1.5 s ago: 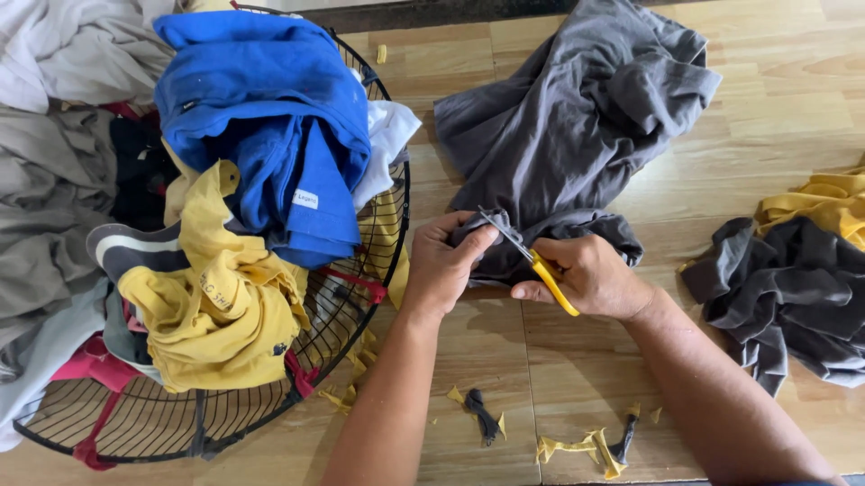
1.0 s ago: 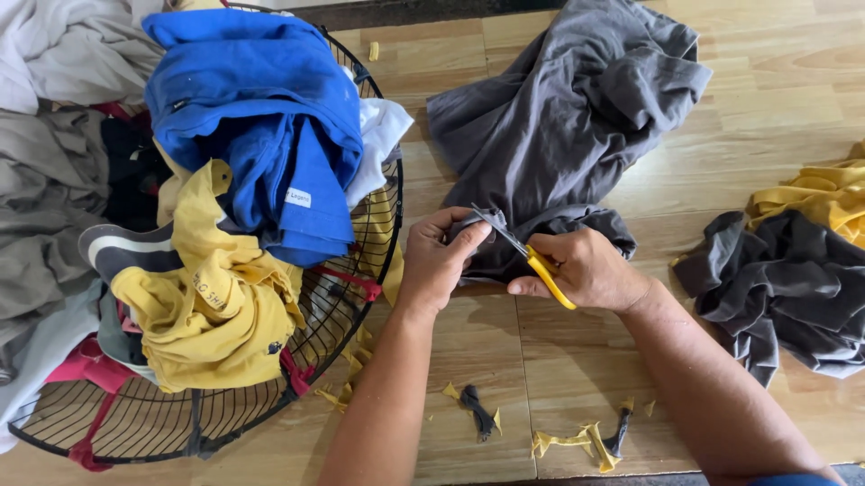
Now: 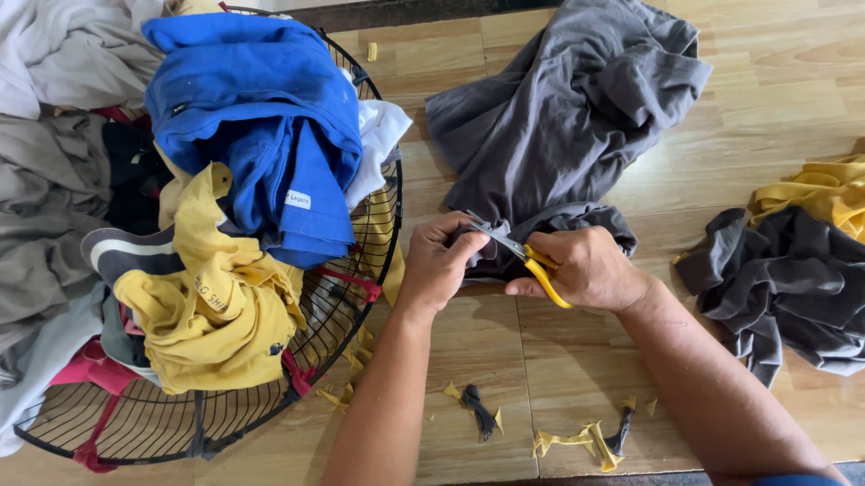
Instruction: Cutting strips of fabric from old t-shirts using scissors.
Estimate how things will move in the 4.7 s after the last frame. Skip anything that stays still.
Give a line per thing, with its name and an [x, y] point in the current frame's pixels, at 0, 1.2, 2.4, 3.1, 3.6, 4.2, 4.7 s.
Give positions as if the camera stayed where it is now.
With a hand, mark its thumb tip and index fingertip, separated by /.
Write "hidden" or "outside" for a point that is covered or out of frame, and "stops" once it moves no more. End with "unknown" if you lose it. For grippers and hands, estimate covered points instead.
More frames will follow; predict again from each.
yellow-handled scissors: [528, 259] [526, 265] [528, 270] [531, 271] [564, 222] [580, 216] [588, 206]
left hand: [486, 235]/[487, 239] [484, 261]/[484, 262] [491, 269]/[485, 271] [493, 265]/[484, 274] [509, 234]/[506, 226] [519, 235]/[517, 230] [516, 234]/[522, 226]
right hand: [511, 292]/[543, 265] [513, 302]/[545, 272] [518, 317]/[501, 251] [525, 323]/[514, 263] [515, 256]/[521, 215] [528, 245]/[537, 209] [538, 227]/[549, 200]

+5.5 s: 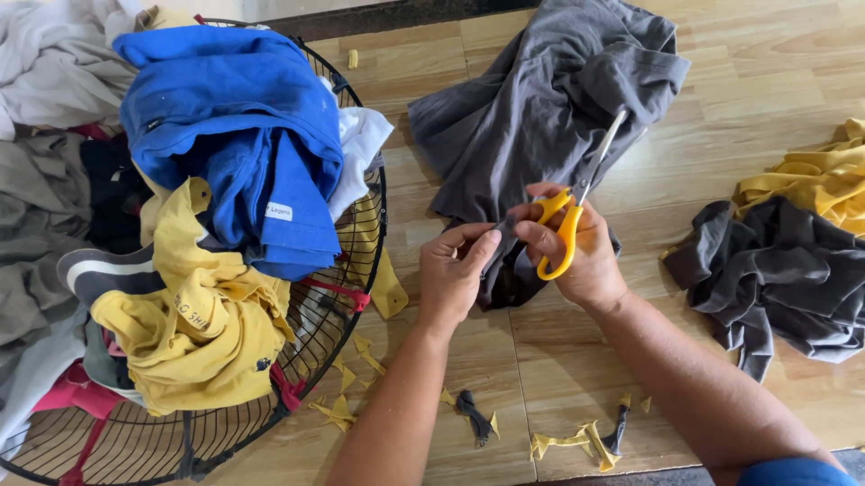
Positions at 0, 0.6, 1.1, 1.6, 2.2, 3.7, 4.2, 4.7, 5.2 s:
yellow-handled scissors: [574, 209] [575, 218] [576, 227] [552, 259] [557, 239] [575, 215] [571, 219] [519, 262] [521, 263]
left hand: [494, 238]/[496, 231] [507, 252]/[499, 234] [507, 247]/[495, 248] [500, 240]/[477, 215] [499, 242]/[472, 205] [513, 238]/[498, 224] [510, 236]/[492, 223] [464, 221]/[447, 207] [480, 224]/[460, 207]
right hand: [520, 228]/[536, 190] [523, 240]/[540, 202] [518, 244]/[540, 203] [506, 247]/[526, 214] [511, 238]/[515, 218] [515, 236]/[529, 211] [515, 237]/[529, 206] [506, 305]/[491, 261] [500, 311]/[508, 264]

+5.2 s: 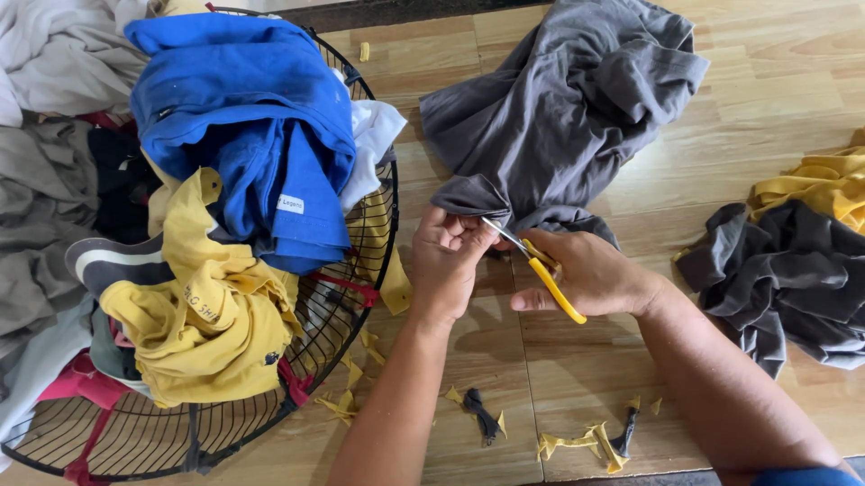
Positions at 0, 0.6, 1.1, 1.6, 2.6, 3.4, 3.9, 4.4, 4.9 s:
yellow-handled scissors: [535, 262] [531, 262] [531, 263] [531, 265] [530, 265] [573, 209] stops
left hand: [495, 222]/[474, 204] [497, 233]/[474, 197] [500, 240]/[480, 203] [505, 239]/[482, 187] [505, 248]/[474, 178] [509, 239]/[455, 184] [526, 242]/[481, 194] [511, 239]/[479, 199] [503, 238]/[484, 210]
right hand: [513, 311]/[522, 262] [513, 310]/[545, 282] [512, 310]/[553, 279] [513, 309]/[551, 276] [516, 309]/[549, 268] [513, 245]/[524, 219] [523, 247]/[534, 218] stops

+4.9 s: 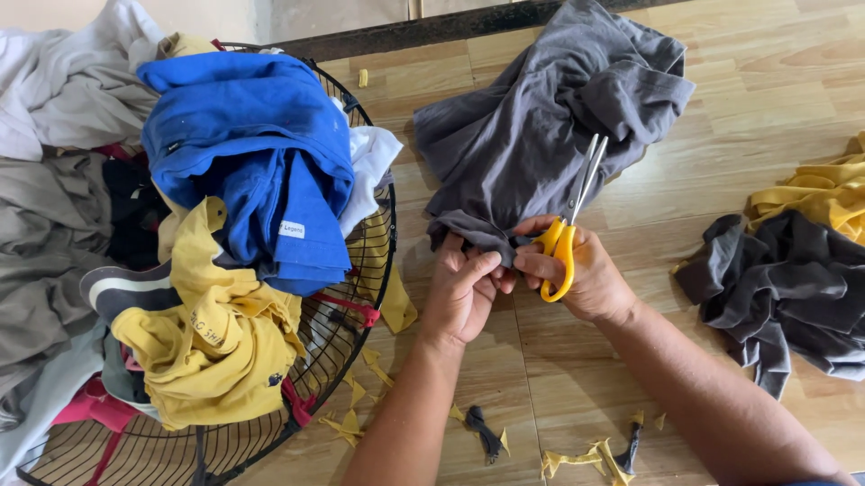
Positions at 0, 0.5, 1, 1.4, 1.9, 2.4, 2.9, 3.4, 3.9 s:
yellow-handled scissors: [569, 227] [582, 215] [569, 237] [513, 286] [515, 289] [519, 289] [515, 287] [515, 290] [515, 282]
left hand: [499, 255]/[480, 228] [514, 251]/[521, 233] [477, 237]/[479, 231] [448, 228]/[452, 224] [459, 235]/[455, 226] [458, 234]/[458, 230] [458, 232]/[462, 229] [459, 237]/[467, 231] [466, 236]/[462, 227]
right hand: [522, 266]/[525, 230] [533, 249]/[536, 212] [536, 267]/[518, 208] [501, 327]/[499, 309] [501, 326]/[520, 330] [515, 327]/[504, 319] [507, 326]/[494, 308] [503, 310]/[525, 352] [505, 312]/[495, 305]

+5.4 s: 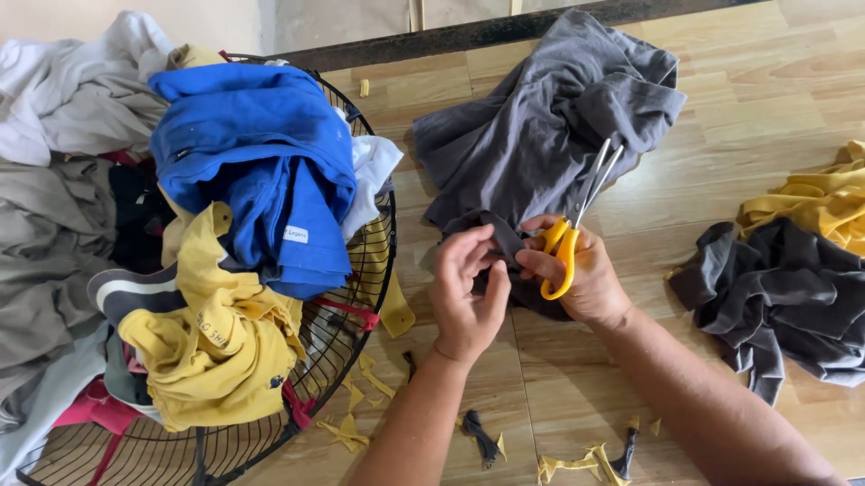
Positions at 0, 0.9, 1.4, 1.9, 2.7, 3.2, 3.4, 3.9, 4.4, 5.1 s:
yellow-handled scissors: [572, 229] [569, 229] [569, 254] [571, 256] [559, 262] [555, 248] [566, 236] [565, 233] [563, 238] [514, 288]
left hand: [500, 260]/[478, 230] [502, 260]/[513, 243] [501, 257]/[502, 253] [499, 256]/[507, 251] [496, 253]/[475, 222] [505, 259]/[479, 218] [497, 253]/[473, 218] [502, 254]/[471, 215] [500, 256]/[466, 221] [464, 237]/[429, 218]
right hand: [522, 259]/[531, 226] [526, 264]/[534, 216] [520, 265]/[530, 220] [514, 277]/[519, 237] [507, 276]/[524, 219] [510, 266]/[528, 209] [516, 257]/[542, 199] [514, 264]/[528, 210] [513, 262]/[532, 208] [503, 317]/[508, 308]

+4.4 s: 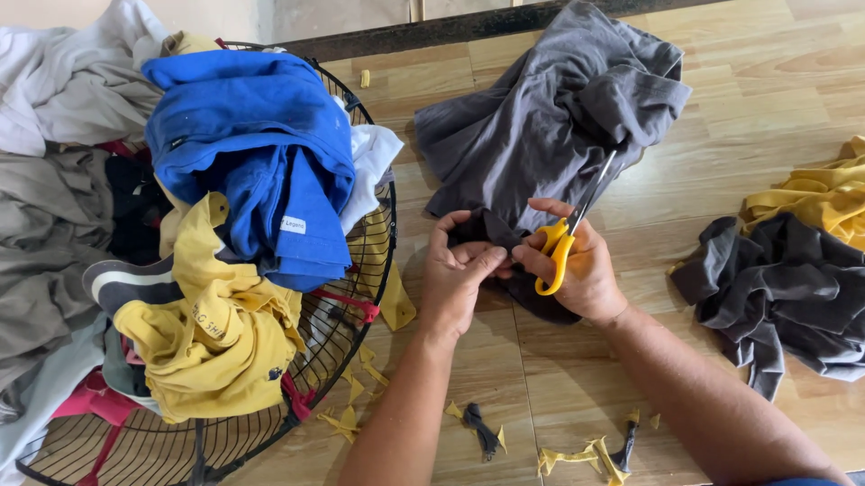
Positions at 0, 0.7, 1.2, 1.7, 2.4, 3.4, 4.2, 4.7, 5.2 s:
yellow-handled scissors: [566, 232] [517, 283] [519, 281] [520, 281] [518, 285] [519, 282] [582, 228] [563, 232] [570, 223]
left hand: [503, 250]/[467, 214] [466, 231]/[431, 212] [486, 243]/[449, 216] [494, 251]/[468, 218] [492, 258]/[472, 217] [495, 254]/[478, 241] [495, 247]/[489, 247] [496, 255]/[475, 236] [513, 278]/[510, 226]
right hand: [516, 256]/[535, 201] [505, 312]/[510, 303] [504, 308]/[521, 305] [498, 322]/[522, 304] [499, 320]/[536, 308] [498, 315]/[535, 300] [518, 258]/[536, 214] [512, 261]/[520, 216] [521, 259]/[528, 218]

